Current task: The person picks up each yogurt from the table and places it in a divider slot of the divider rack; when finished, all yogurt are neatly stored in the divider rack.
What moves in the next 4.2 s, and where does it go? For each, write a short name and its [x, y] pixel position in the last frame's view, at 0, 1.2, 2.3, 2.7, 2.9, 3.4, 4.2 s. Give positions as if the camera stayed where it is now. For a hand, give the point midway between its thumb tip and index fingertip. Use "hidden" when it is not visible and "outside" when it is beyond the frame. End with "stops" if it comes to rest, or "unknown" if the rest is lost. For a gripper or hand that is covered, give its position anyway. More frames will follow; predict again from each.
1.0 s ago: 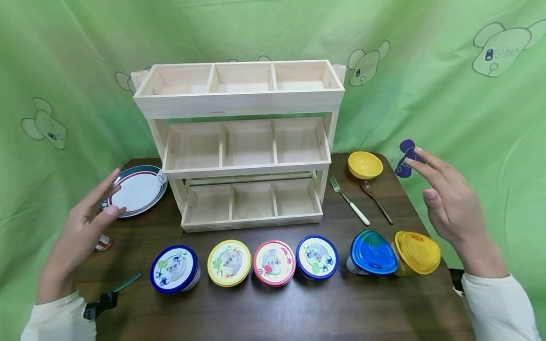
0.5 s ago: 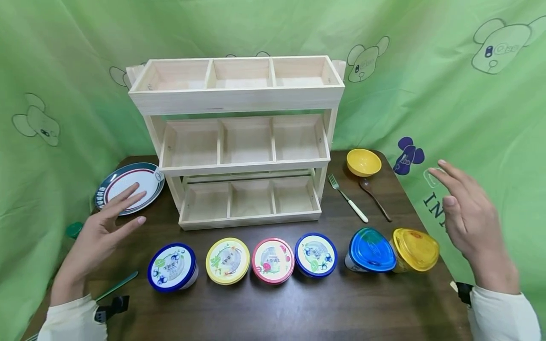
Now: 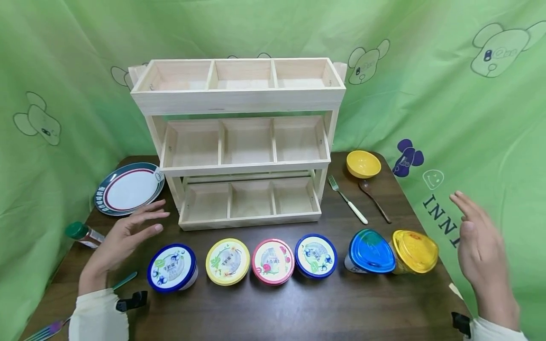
yogurt cup with yellow triangular lid: [414, 252] [414, 252] [416, 251] [423, 240] [423, 236] [428, 218] [421, 195]
left hand: [165, 222] [180, 223] stops
right hand: [469, 207] [426, 256] [429, 258] [438, 250] [440, 245] [445, 228] [436, 204]

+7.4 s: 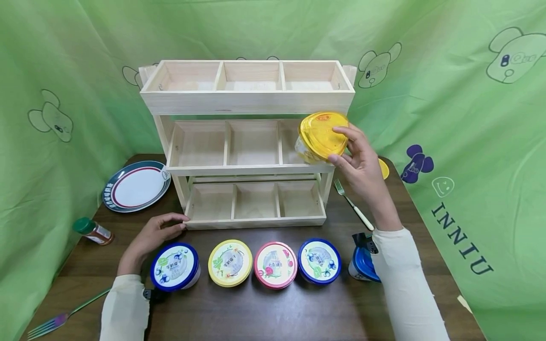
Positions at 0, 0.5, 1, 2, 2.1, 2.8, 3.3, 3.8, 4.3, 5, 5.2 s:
yogurt cup with yellow triangular lid: [322, 136] [315, 135] [309, 140] stops
yogurt cup with blue triangular lid: [364, 263] [364, 263] [364, 263] [364, 263] [364, 263] [364, 263] [364, 263] [364, 263] [381, 260] [384, 258] [388, 252]
right hand: [336, 141] [327, 140] [322, 143] [435, 158] [440, 164] [446, 226] [438, 253] [406, 261] [393, 260] [399, 259] [408, 257]

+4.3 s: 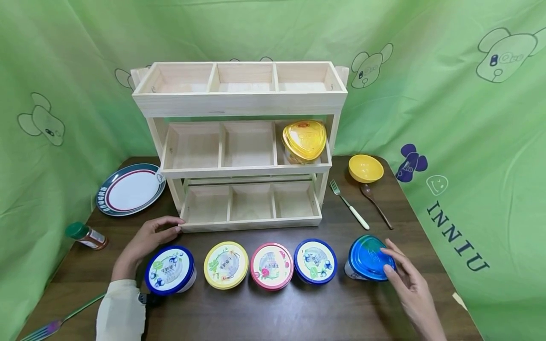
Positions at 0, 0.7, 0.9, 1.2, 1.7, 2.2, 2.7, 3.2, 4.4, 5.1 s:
yogurt cup with blue triangular lid: [371, 258] [374, 255] [380, 250] [386, 240] [399, 219] [391, 192] [385, 168] [357, 151] [273, 137] [251, 137]
right hand: [389, 259] [394, 257] [403, 255] [413, 246] [426, 225] [427, 198] [420, 172] [388, 153] [293, 135] [265, 139]

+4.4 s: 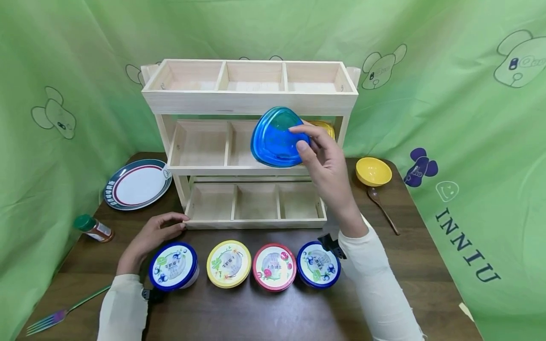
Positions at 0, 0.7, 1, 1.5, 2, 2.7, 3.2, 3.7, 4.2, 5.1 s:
yogurt cup with blue triangular lid: [280, 137] [258, 137] [252, 139] [253, 143] [246, 144] stops
right hand: [300, 136] [272, 139] [263, 141] [263, 144] [258, 140] [309, 153] [363, 185] [373, 226] [357, 248] [326, 261]

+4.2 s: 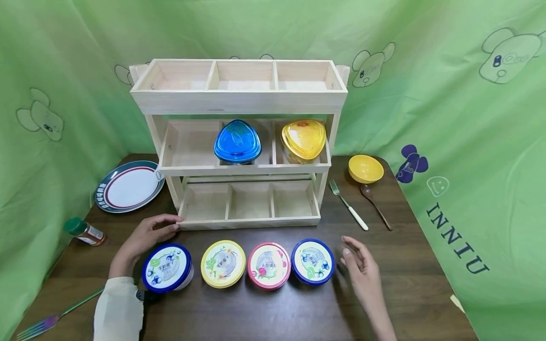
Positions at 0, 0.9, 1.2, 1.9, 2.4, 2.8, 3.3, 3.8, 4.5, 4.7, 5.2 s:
round yogurt cup with blue-rimmed lid: [312, 261] [310, 263] [315, 261] [349, 226] [349, 195] [350, 186] [332, 169] [295, 152] [232, 140] [217, 138] [191, 144]
right hand: [350, 245] [320, 258] [327, 255] [367, 219] [367, 187] [367, 178] [351, 160] [313, 144] [250, 133] [233, 132] [207, 136]

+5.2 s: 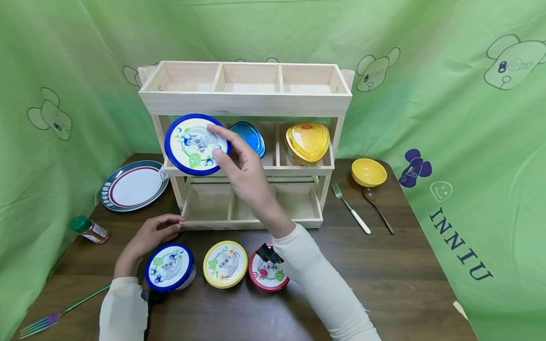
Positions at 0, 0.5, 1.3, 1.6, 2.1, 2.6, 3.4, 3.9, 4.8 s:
round yogurt cup with blue-rimmed lid: [197, 145] [182, 147] [195, 141] stops
right hand: [212, 137] [195, 139] [204, 136] [201, 144] [205, 152] [232, 170] [314, 195] [329, 223] [289, 262]

